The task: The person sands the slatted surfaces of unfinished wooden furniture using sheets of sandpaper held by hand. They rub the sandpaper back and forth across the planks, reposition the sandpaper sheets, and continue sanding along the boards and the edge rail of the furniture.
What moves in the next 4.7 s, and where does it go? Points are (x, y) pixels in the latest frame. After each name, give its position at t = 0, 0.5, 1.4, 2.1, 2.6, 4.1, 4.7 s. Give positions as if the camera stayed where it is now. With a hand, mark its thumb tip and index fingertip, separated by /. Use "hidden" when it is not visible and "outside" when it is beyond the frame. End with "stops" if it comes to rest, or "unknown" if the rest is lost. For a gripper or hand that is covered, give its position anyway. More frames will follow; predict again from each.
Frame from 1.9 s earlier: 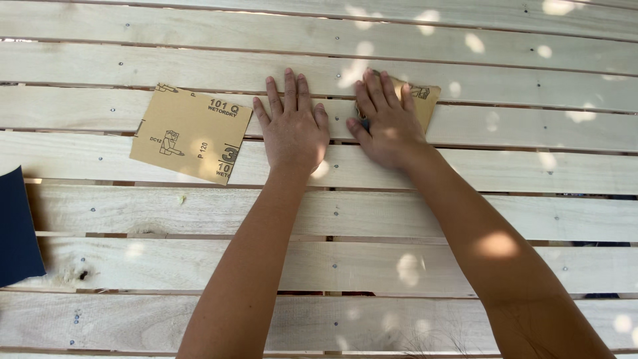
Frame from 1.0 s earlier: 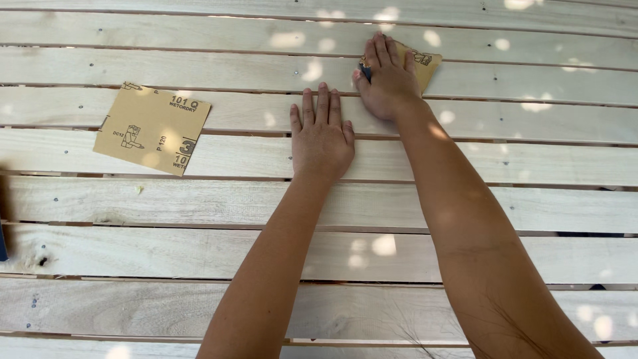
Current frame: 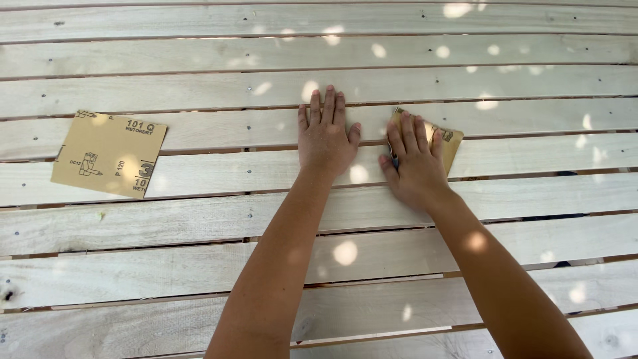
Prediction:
worn tan-backed black sandpaper sheet: (425, 146) (401, 71) (303, 144) (309, 213) (304, 200) (339, 328) (320, 325)
left hand: (357, 124)/(339, 92) (296, 127)/(279, 98) (257, 161)/(242, 131) (253, 207)/(239, 173) (254, 216)/(240, 181) (233, 294)/(223, 260) (189, 303)/(173, 267)
right hand: (381, 156)/(391, 119) (353, 68)/(371, 38) (256, 164)/(264, 122) (264, 233)/(274, 189) (256, 211)/(271, 169) (305, 346)/(309, 303) (290, 334)/(304, 301)

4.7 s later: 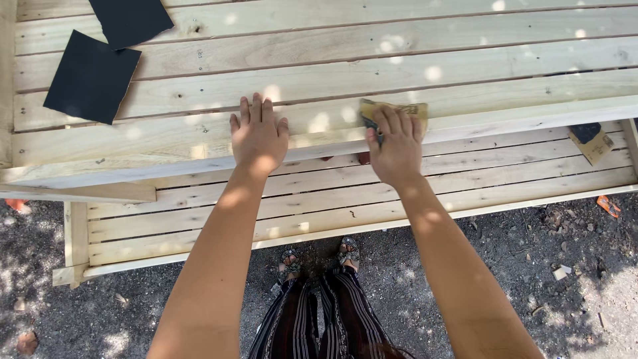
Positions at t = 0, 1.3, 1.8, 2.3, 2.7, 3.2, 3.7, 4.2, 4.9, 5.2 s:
worn tan-backed black sandpaper sheet: (394, 122) (425, 112) (433, 111) (386, 111) (334, 118) (404, 113) (399, 127) (388, 118) (386, 143) (377, 132)
left hand: (284, 120)/(266, 97) (288, 111)/(270, 89) (272, 112)/(251, 90) (271, 110)/(251, 88) (274, 111)/(257, 88) (275, 113)/(258, 90) (272, 113)/(255, 90) (261, 118)/(244, 96) (310, 117)/(290, 95) (308, 116)/(285, 93)
right hand: (370, 131)/(377, 109) (387, 110)/(411, 86) (401, 105)/(419, 82) (354, 111)/(361, 87) (304, 129)/(311, 102) (371, 117)/(386, 91) (369, 118)/(378, 94) (358, 124)/(359, 101) (346, 149)/(344, 114) (340, 145)/(342, 114)

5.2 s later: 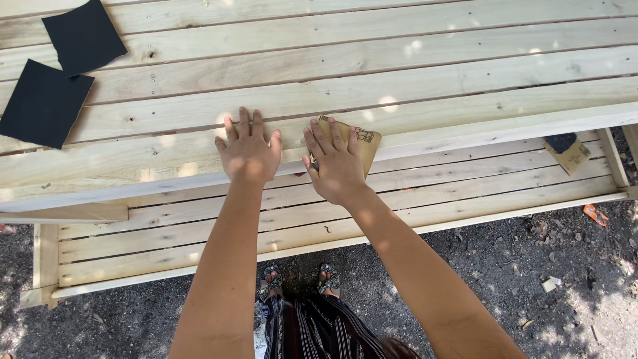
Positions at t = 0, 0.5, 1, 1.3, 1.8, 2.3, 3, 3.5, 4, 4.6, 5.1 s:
worn tan-backed black sandpaper sheet: (345, 148) (350, 154) (356, 142) (363, 151) (379, 128) (380, 121) (302, 138) (229, 142) (350, 135) (384, 123) (322, 134)
left hand: (276, 134)/(254, 111) (277, 133)/(255, 111) (283, 133)/(263, 110) (287, 133)/(268, 110) (232, 141)/(211, 117) (196, 135)/(174, 112) (187, 141)/(171, 113) (182, 133)/(166, 112) stops
right hand: (308, 162)/(310, 131) (308, 157)/(302, 133) (320, 151)/(327, 126) (327, 153)/(329, 126) (344, 128)/(353, 108) (354, 125)/(361, 100) (277, 151)/(269, 126) (203, 161)/(195, 132) (306, 142)/(307, 120) (339, 119)/(348, 95) (280, 145)/(280, 118)

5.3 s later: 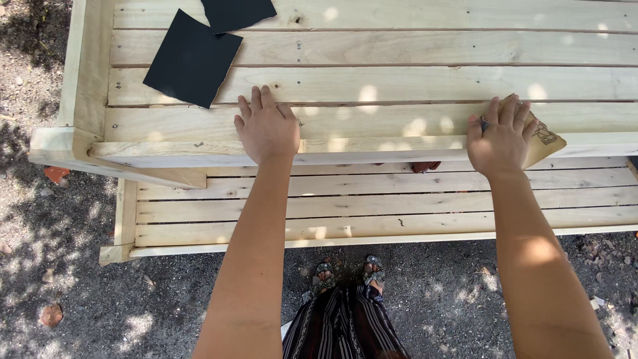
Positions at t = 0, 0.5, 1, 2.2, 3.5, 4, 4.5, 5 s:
worn tan-backed black sandpaper sheet: (522, 134) (413, 126) (352, 130) (507, 139) (512, 116) (324, 117) (383, 113) (451, 92)
left hand: (277, 104)/(263, 88) (274, 104)/(262, 85) (275, 104)/(262, 87) (272, 105)/(264, 91) (267, 106)/(262, 90) (272, 105)/(269, 88) (354, 113)/(350, 103) (328, 113)/(323, 96)
right hand: (472, 113)/(495, 90) (363, 121)/(366, 100) (310, 135)/(322, 105) (465, 120)/(488, 105) (474, 106)/(485, 81) (301, 119)/(292, 95) (472, 95)/(411, 85) (443, 106)/(443, 63)

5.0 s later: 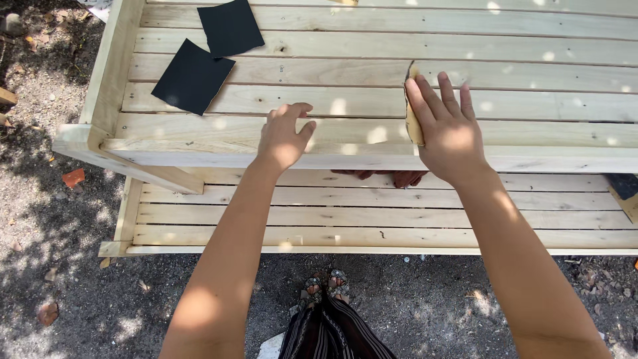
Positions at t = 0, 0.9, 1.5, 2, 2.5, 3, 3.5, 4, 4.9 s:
worn tan-backed black sandpaper sheet: (416, 110) (374, 155) (409, 153) (359, 147) (337, 145) (323, 149) (386, 141) (470, 144) (384, 142)
left hand: (312, 127)/(308, 112) (255, 128)/(243, 117) (261, 132)/(250, 115) (265, 133)/(254, 112) (268, 130)/(259, 112) (268, 129)/(262, 113) (269, 130)/(263, 113) (269, 128)/(264, 105) (270, 126)/(265, 102)
right hand: (410, 122)/(406, 85) (346, 165)/(346, 143) (383, 164)/(391, 148) (337, 163)/(344, 145) (316, 164)/(307, 146) (290, 168)/(283, 147) (353, 148)/(352, 127) (441, 135)/(449, 116) (350, 137)/(357, 124)

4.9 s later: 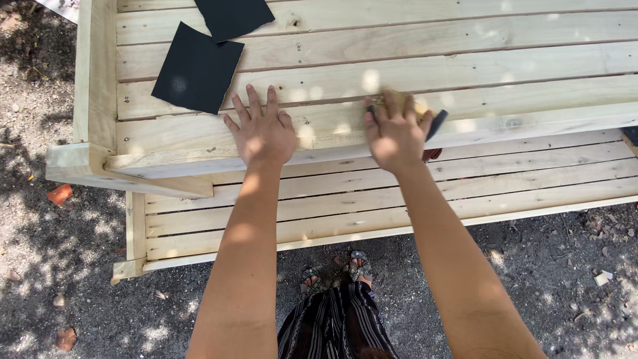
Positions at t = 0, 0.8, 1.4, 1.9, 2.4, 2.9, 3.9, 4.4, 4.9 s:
worn tan-backed black sandpaper sheet: (406, 118) (347, 119) (406, 113) (512, 116) (360, 123) (394, 117) (382, 120) (353, 130) (482, 119)
right hand: (368, 117)/(372, 101) (316, 134)/(317, 106) (367, 123)/(369, 96) (476, 108)/(482, 85) (327, 140)/(320, 116) (354, 126)/(358, 103) (350, 137)/(350, 119) (313, 134)/(324, 135) (451, 108)/(455, 106)

